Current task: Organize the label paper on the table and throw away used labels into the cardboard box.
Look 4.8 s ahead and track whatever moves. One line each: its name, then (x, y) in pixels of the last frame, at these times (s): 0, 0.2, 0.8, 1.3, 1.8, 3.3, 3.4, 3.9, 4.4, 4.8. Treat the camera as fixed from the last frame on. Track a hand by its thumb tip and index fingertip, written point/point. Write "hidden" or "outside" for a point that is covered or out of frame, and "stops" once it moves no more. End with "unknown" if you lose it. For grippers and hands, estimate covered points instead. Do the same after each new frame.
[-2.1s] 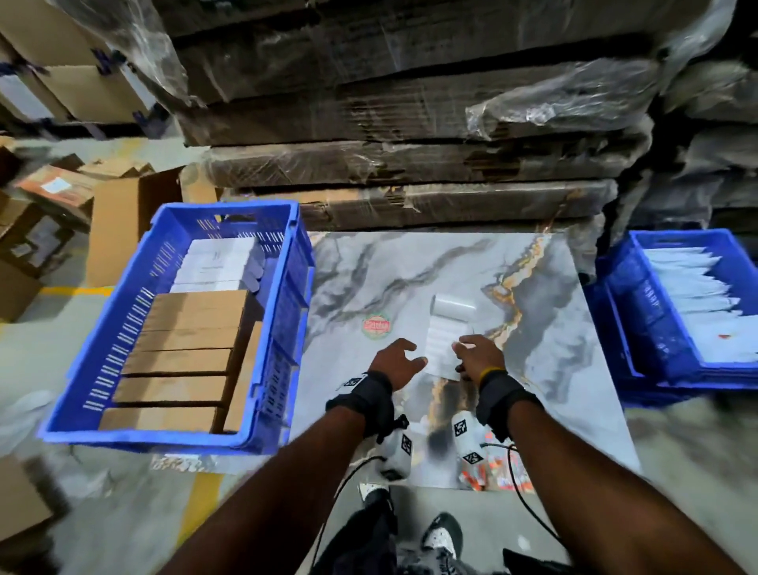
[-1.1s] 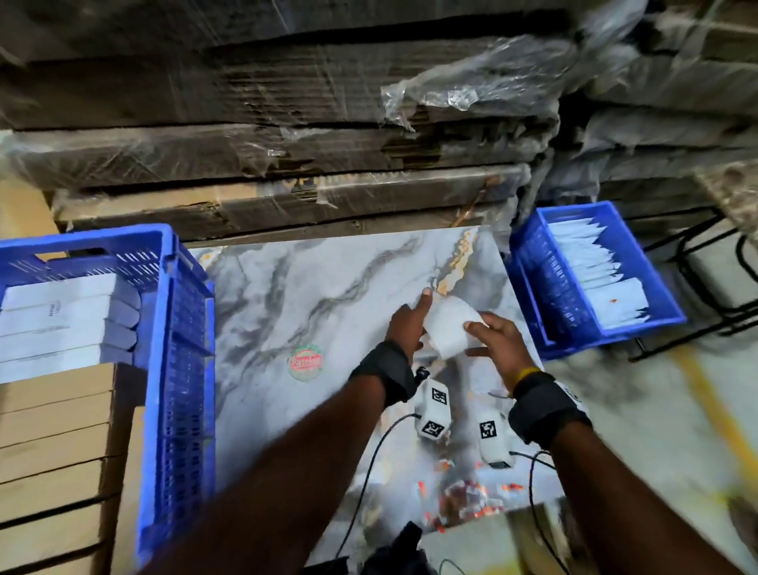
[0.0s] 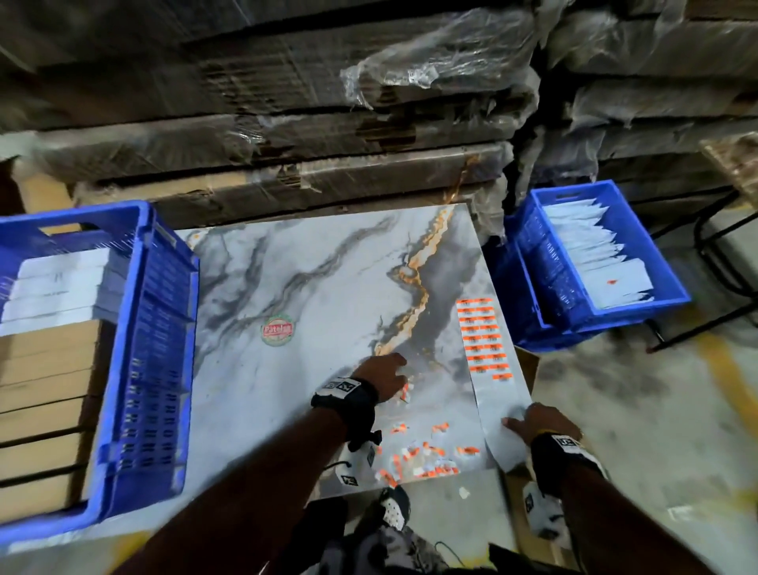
bunch of used orange and white labels: (420, 453) (420, 453) (420, 453) (420, 453) (420, 453) (429, 448) (435, 448) (408, 450) (409, 454) (400, 449)
left hand: (403, 374)/(402, 358) (388, 384)/(385, 365) (404, 388)/(393, 377) (410, 394)/(398, 404) (388, 428)/(380, 435) (437, 417)/(412, 429) (437, 421)/(422, 430) (399, 416)/(396, 420) (392, 420)/(393, 423) (392, 421)/(390, 410)
right hand: (502, 415)/(526, 415) (507, 417)/(537, 406) (468, 452)/(483, 435) (457, 427)/(457, 432) (437, 442)/(432, 425) (458, 432)/(455, 423) (447, 438)/(449, 427) (447, 429)/(445, 434) (437, 428)/(437, 428) (415, 432)/(409, 433)

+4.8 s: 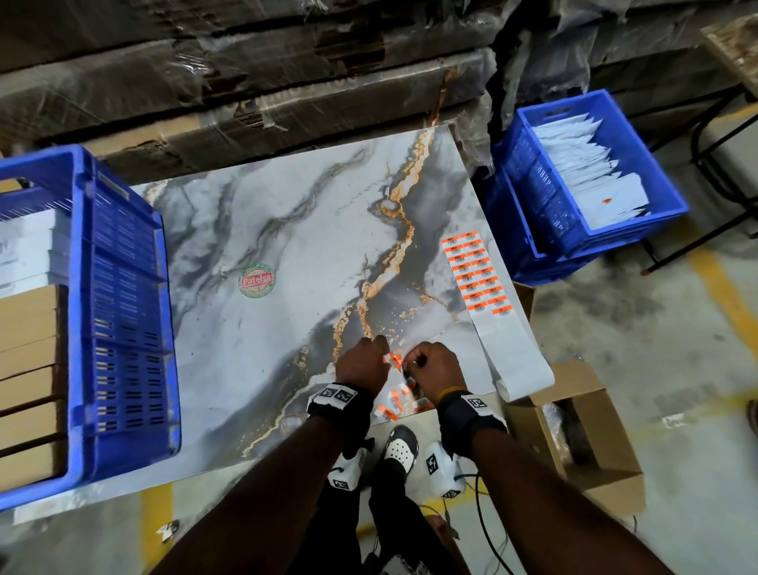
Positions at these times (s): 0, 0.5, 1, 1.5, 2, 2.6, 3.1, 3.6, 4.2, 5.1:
bunch of used orange and white labels: (398, 385) (390, 379) (395, 373) (396, 373) (405, 383) (401, 403) (401, 409) (417, 421) (409, 424) (408, 431)
left hand: (387, 359)/(385, 348) (389, 360)/(374, 359) (385, 361)/(383, 365) (391, 361)/(389, 362) (376, 358)/(379, 344) (368, 381)/(368, 375) (372, 389)/(374, 386) (410, 374)/(412, 370) (404, 380)/(399, 377) (416, 399)/(414, 394)
right hand: (412, 366)/(405, 368) (413, 363)/(414, 365) (413, 362)/(416, 365) (401, 361)/(406, 365) (414, 355)/(413, 342) (411, 388)/(411, 382) (409, 391)/(410, 390) (421, 372)/(417, 374) (450, 395)/(445, 386) (435, 396)/(431, 402)

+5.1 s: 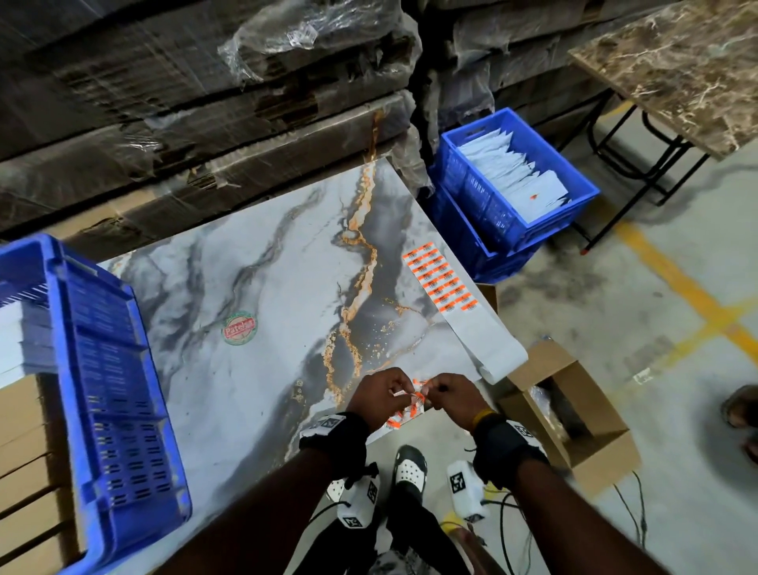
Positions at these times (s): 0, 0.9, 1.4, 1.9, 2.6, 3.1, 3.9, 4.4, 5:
bunch of used orange and white labels: (412, 401) (406, 391) (397, 390) (405, 385) (394, 373) (398, 378) (367, 377) (359, 386) (356, 398)
left hand: (412, 400)/(410, 396) (406, 373)/(401, 372) (392, 380)/(386, 374) (405, 384)/(407, 369) (392, 371)/(395, 361) (395, 380)/(394, 373) (369, 378)/(368, 370) (359, 388)/(361, 377) (357, 400)/(361, 388)
right hand: (429, 394)/(427, 400) (440, 365)/(436, 369) (446, 386)/(444, 380) (434, 393)/(440, 394) (434, 386)/(440, 381) (422, 383)/(428, 390) (416, 390)/(411, 388) (409, 413)/(405, 403) (399, 411)/(396, 406)

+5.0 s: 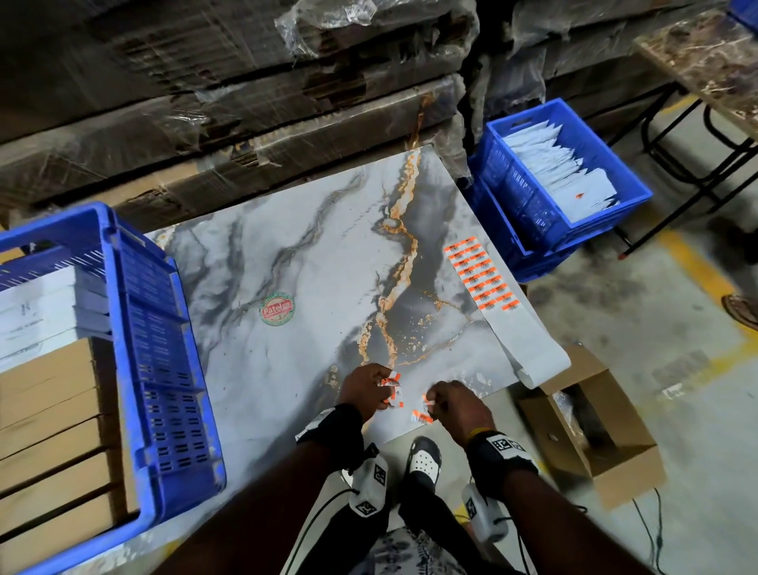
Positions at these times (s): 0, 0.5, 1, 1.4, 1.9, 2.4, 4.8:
bunch of used orange and white labels: (391, 389) (409, 386) (396, 389) (399, 391) (431, 358) (517, 348) (526, 284)
left hand: (391, 391)/(397, 380) (407, 392)/(409, 372) (395, 390)/(394, 385) (394, 393)/(398, 392) (427, 363)/(428, 357) (520, 348)/(520, 337) (503, 299)/(500, 301)
right hand: (433, 406)/(430, 401) (425, 377)/(423, 377) (426, 430)/(423, 396) (430, 413)/(427, 417) (452, 367)/(446, 367) (526, 346)/(525, 338) (518, 306)/(514, 306)

